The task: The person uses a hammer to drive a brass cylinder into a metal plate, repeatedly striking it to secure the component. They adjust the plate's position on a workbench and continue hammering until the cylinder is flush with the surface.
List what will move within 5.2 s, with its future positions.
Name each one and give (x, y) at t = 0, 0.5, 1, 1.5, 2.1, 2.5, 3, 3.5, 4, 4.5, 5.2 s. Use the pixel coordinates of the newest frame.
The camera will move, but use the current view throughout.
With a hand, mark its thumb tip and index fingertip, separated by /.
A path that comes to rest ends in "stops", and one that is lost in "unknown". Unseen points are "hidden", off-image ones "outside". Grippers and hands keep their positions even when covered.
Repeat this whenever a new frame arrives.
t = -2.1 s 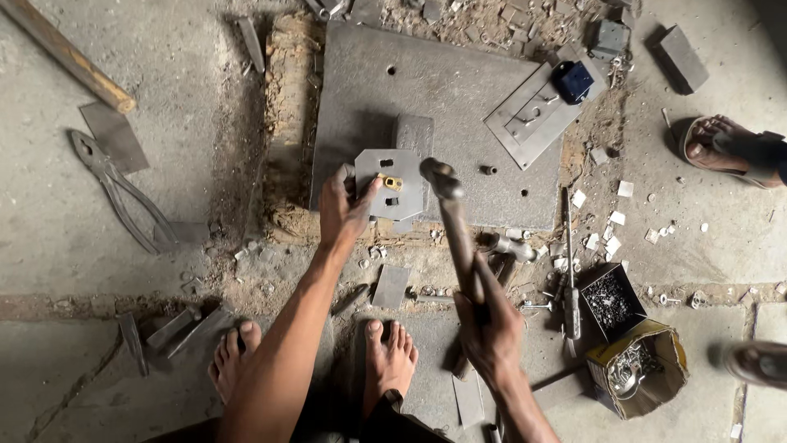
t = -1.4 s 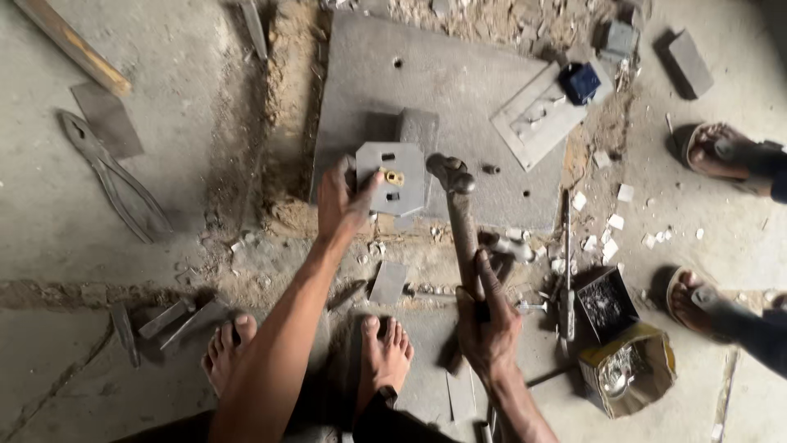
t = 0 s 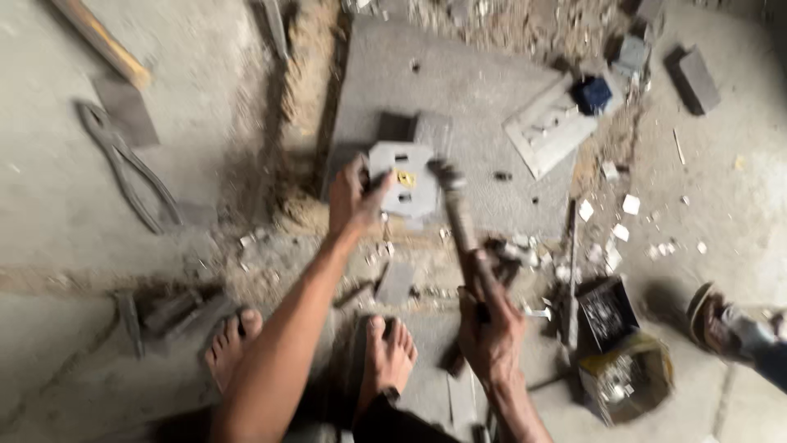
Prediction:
ball-peen hammer with dark handle: (469, 256) (451, 252) (457, 266) (458, 273) (494, 272) (523, 289) (475, 256) (462, 247) (471, 250) (473, 249) (458, 247)
left hand: (389, 176)/(372, 169) (390, 176)/(370, 164) (393, 182)/(375, 150) (386, 183)/(372, 181) (388, 162)/(363, 145) (388, 165)/(362, 149) (386, 171)/(357, 155) (388, 172)/(362, 156) (391, 172)/(359, 155) (392, 165)/(360, 149) (389, 163)/(363, 148)
right hand: (465, 287)/(477, 253) (457, 281)/(466, 244) (459, 291)/(471, 252) (458, 294)/(474, 257) (485, 304)/(516, 266) (495, 301)/(519, 263) (471, 275)/(474, 243) (463, 279)/(475, 243) (463, 279)/(475, 244) (466, 274)/(482, 238) (456, 271)/(464, 233)

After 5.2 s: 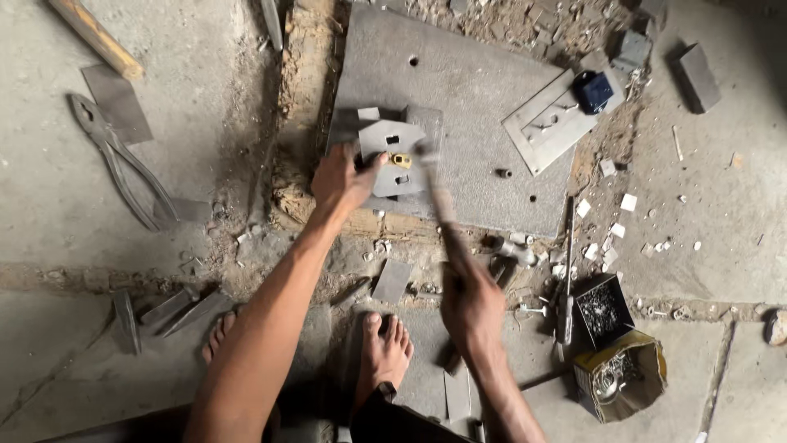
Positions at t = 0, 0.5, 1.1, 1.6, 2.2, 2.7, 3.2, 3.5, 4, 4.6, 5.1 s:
octagonal metal plate with brass cylinder: (396, 159) (396, 155) (420, 165) (410, 190) (376, 133) (375, 135) (357, 150) (347, 154) (367, 158) (379, 160) (379, 162)
ball-peen hammer with dark handle: (453, 240) (452, 239) (458, 279) (436, 295) (430, 299) (443, 295) (443, 295) (443, 295) (441, 303) (439, 305) (457, 291)
rectangular steel block: (422, 150) (422, 150) (422, 150) (422, 150) (422, 150) (419, 155) (434, 152) (467, 166) stops
left hand: (384, 157)/(358, 142) (380, 160)/(356, 145) (409, 194)/(421, 169) (392, 171)/(389, 143) (349, 158)/(334, 150) (349, 165)/(338, 155) (346, 200)/(334, 130) (339, 147)/(326, 125) (383, 140)/(336, 116) (392, 142)/(356, 120) (392, 142)/(359, 123)
right hand: (450, 263)/(458, 225) (447, 264)/(461, 229) (475, 276)/(493, 252) (452, 293)/(463, 284) (410, 232)/(429, 214) (372, 187)/(428, 164) (368, 203)/(419, 173) (405, 229)/(437, 203) (427, 295)/(445, 280) (440, 303)/(439, 281) (447, 297)/(465, 270)

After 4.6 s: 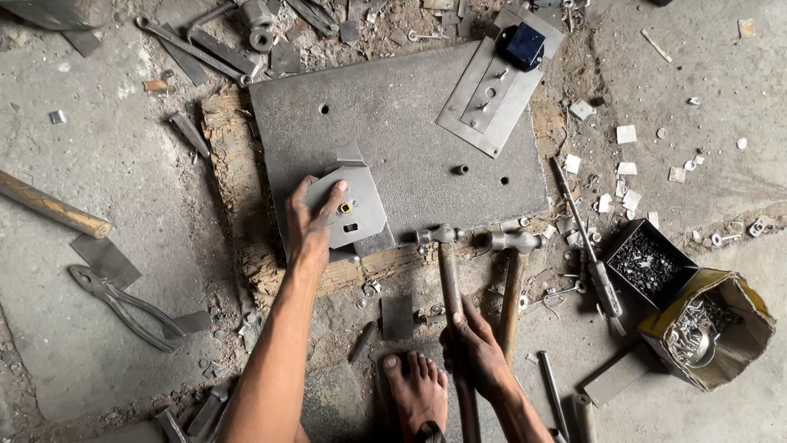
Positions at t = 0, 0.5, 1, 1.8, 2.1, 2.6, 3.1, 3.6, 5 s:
ball-peen hammer with dark handle: (456, 320) (460, 305) (454, 290) (480, 280) (465, 272) (471, 270) (461, 255) (442, 250) (453, 260)
left hand: (342, 189)/(312, 179) (342, 189)/(316, 180) (346, 191)/(317, 184) (343, 197)/(319, 192) (344, 199)/(312, 193) (345, 200)/(308, 192) (344, 204)/(315, 196) (341, 202)/(307, 195) (337, 199)/(305, 192)
right hand: (455, 319)/(455, 292) (453, 315)/(468, 277) (446, 300)/(463, 265) (465, 295)/(477, 268) (455, 288)/(464, 266) (452, 277)/(462, 256) (447, 266)/(456, 246) (437, 252)/(446, 234) (445, 268)/(458, 248)

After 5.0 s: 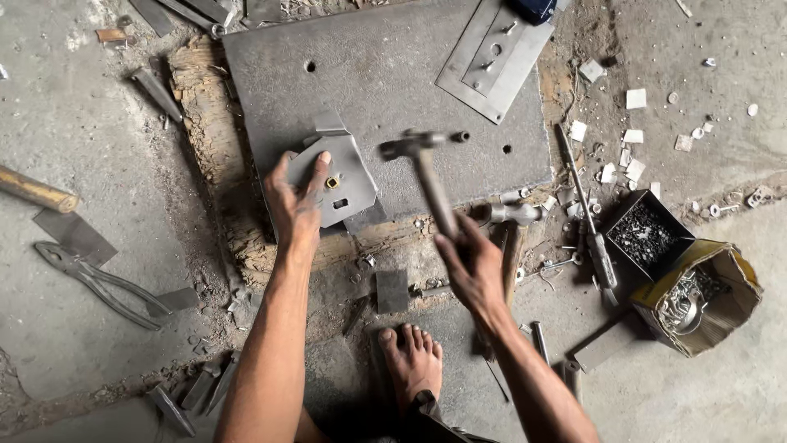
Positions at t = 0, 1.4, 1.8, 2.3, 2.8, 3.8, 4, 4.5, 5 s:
octagonal metal plate with brass cylinder: (332, 181) (326, 183) (325, 191) (323, 192) (321, 197) (311, 192) (310, 188) (307, 190) (374, 203)
ball-peen hammer with dark handle: (451, 234) (456, 256) (426, 261) (426, 248) (438, 233) (432, 252) (455, 250) (417, 280) (447, 248)
left hand: (326, 165)/(290, 156) (321, 165)/(295, 157) (322, 167)/(307, 163) (318, 171)/(304, 167) (313, 176)/(296, 170) (300, 177)/(270, 166) (301, 173)/(266, 165) (301, 176)/(268, 167) (374, 237)/(364, 226)
right hand: (443, 242)/(457, 220) (438, 276)/(449, 254) (427, 264)/(439, 246) (426, 256)/(437, 234) (428, 236)/(432, 216) (422, 256)/(425, 243) (428, 260)/(435, 243) (408, 287)/(413, 266) (421, 222)/(424, 202)

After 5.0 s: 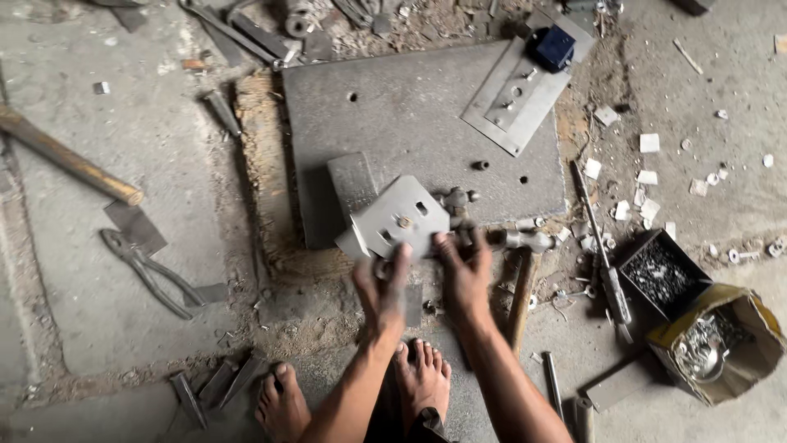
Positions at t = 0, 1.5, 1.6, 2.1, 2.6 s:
octagonal metal plate with brass cylinder: (401, 220) (341, 205) stops
ball-peen hammer with dark handle: (465, 265) (464, 283) (464, 285) (457, 284) (448, 278)
left hand: (399, 249)/(390, 240) (337, 188)/(295, 178) stops
right hand: (442, 239)/(445, 223) (452, 288)/(461, 263) (450, 286)/(457, 261) (443, 287)/(461, 254) (441, 282)/(454, 256)

